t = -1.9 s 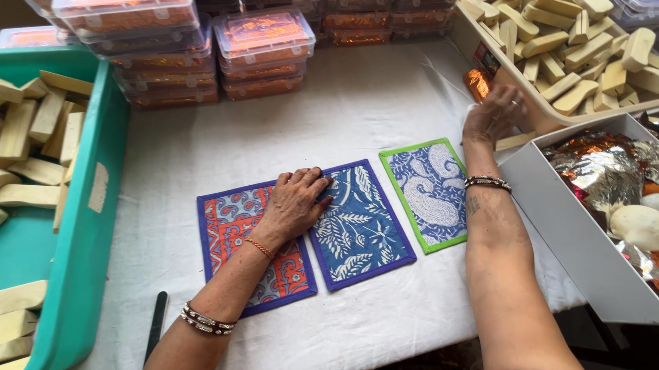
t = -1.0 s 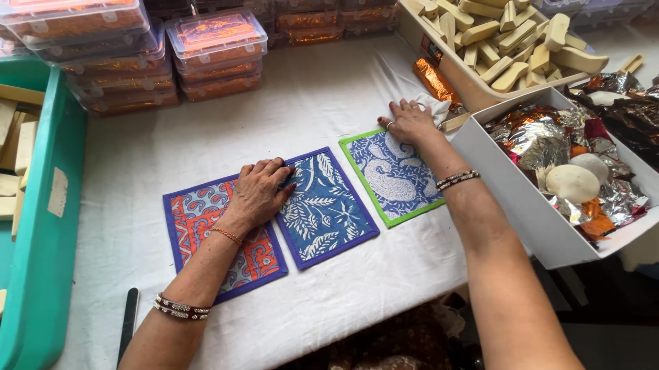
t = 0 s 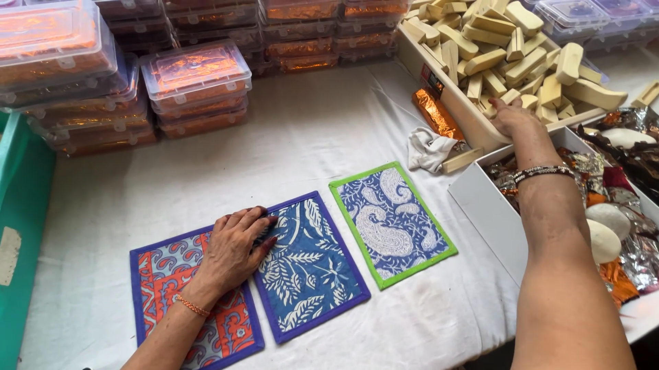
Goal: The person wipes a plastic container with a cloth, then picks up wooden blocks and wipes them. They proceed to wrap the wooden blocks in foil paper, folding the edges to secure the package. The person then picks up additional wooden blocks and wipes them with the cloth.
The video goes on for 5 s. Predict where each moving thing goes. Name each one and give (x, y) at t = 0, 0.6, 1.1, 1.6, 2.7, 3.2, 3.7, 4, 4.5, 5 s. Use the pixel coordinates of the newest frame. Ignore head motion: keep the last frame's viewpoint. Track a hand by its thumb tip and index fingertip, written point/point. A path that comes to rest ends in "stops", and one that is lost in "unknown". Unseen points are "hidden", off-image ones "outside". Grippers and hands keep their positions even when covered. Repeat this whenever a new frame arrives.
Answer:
white cloth: (428, 149) (428, 149) (428, 149) (428, 149) (428, 149) (291, 202) (312, 198) (264, 250) (293, 222) (313, 198)
pale wooden block: hidden hidden hidden hidden (277, 212) (275, 205) (269, 210) (268, 200) stops
pale wooden block: hidden hidden hidden hidden (234, 314) (240, 288) (247, 289) (276, 266) (247, 290) (251, 274)
left hand: (273, 241)/(271, 217) (272, 241)/(270, 218) (273, 239)/(271, 217) (274, 239)/(272, 218) (270, 251)/(267, 207) (269, 237)/(268, 215) (281, 237)/(267, 227) (262, 230)/(259, 210) (283, 250)/(270, 224) (282, 240)/(265, 216)
right hand: (485, 124)/(491, 98) (481, 117)/(491, 96) (482, 120)/(493, 101) (490, 117)/(500, 106) (387, 145)/(384, 129) (299, 202)/(292, 188) (319, 193)/(311, 181) (280, 245)/(268, 227) (303, 214)/(298, 199) (318, 189)/(318, 181)

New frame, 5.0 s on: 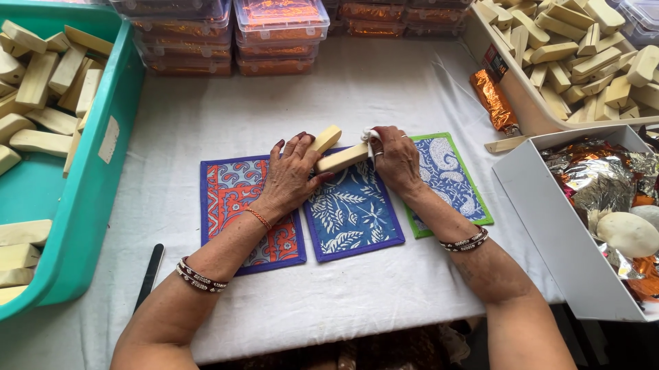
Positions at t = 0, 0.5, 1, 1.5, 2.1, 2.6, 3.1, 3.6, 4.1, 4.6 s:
white cloth: (371, 142) (348, 154) (376, 134) (343, 152) (334, 155) (356, 152) (346, 151) (339, 168) (374, 144) (354, 160)
pale wooden block: (323, 141) (319, 139) (312, 138) (329, 161) (332, 159) (334, 157) (334, 161) (345, 149) (322, 140) (340, 165)
pale wooden block: (342, 158) (333, 166) (339, 172) stops
left hand: (333, 177)/(320, 154) (332, 173)/(319, 163) (307, 151)/(307, 125) (329, 170)/(327, 143) (330, 188)/(325, 134) (333, 189)/(328, 135) (339, 193)/(335, 134) (335, 195)/(326, 163) (321, 163)/(313, 154) (339, 177)/(329, 137)
right hand: (372, 139)/(374, 131) (351, 162)/(344, 142) (378, 135)/(379, 124) (350, 163)/(342, 144) (340, 173)/(332, 149) (362, 158)/(358, 141) (347, 158)/(347, 144) (343, 170)/(345, 153) (374, 138)/(379, 134) (352, 169)/(359, 148)

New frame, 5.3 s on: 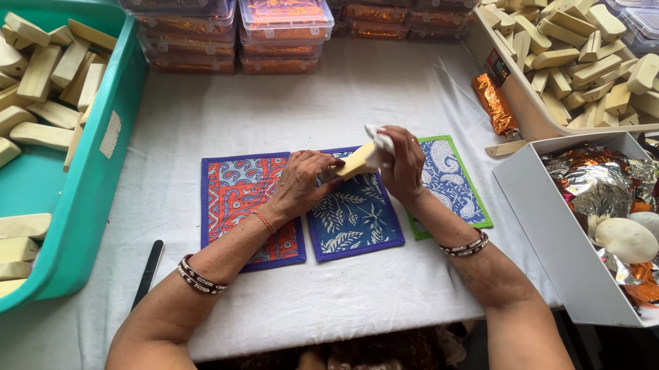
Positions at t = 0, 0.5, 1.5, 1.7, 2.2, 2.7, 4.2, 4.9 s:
white cloth: (380, 145) (371, 145) (372, 145) (370, 147) (368, 144) (357, 161) (336, 173) (335, 178)
pale wooden block: (356, 160) (352, 161) (339, 151) (323, 142) (315, 137) stops
left hand: (339, 183)/(340, 163) (336, 183)/(333, 163) (320, 151)/(313, 157) (299, 139)/(295, 150) (337, 188)/(321, 163) (336, 190)/(321, 168) (325, 170)/(319, 153) (327, 184)/(321, 157)
right hand: (376, 144)/(379, 134) (372, 141)/(372, 133) (369, 146)/(368, 133) (372, 147)/(370, 135) (367, 146)/(370, 129) (358, 156)/(359, 146) (345, 175)/(333, 157) (340, 180)/(331, 159)

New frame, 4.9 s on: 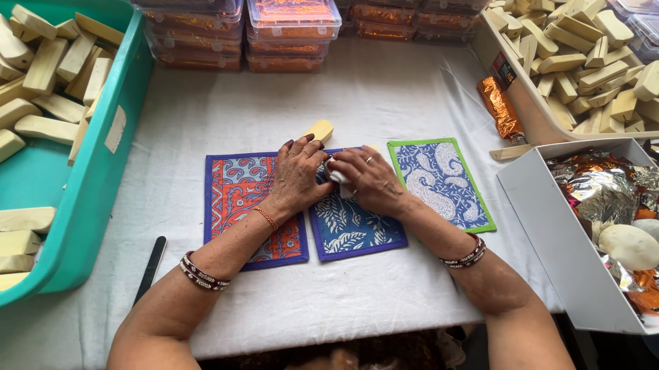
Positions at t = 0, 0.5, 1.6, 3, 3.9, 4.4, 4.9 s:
white cloth: (340, 177) (370, 156) (373, 145) (373, 142) (375, 148) (412, 147) (412, 147)
pale wooden block: (317, 134) (317, 134) (317, 134) (317, 134) (302, 122) (348, 159) (342, 163)
pale wooden block: hidden (343, 166) (349, 169) (323, 140) (317, 142) (346, 171) (344, 176)
left hand: (331, 183)/(325, 156) (339, 186)/(324, 161) (340, 183)/(328, 160) (317, 154)/(301, 144) (310, 157)/(302, 139) (333, 184)/(329, 165) (326, 185)/(334, 153)
right hand: (344, 178)/(336, 158) (370, 150)/(370, 141) (374, 144)/(374, 131) (375, 146)/(374, 138) (383, 144)/(374, 132) (370, 148)/(370, 146) (349, 190)/(348, 149)

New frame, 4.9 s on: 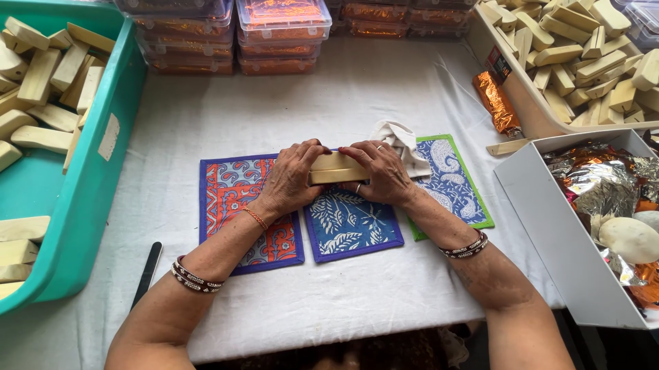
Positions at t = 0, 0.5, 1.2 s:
right hand: (343, 190)/(341, 148) (345, 173)/(341, 144) (353, 160)/(349, 153)

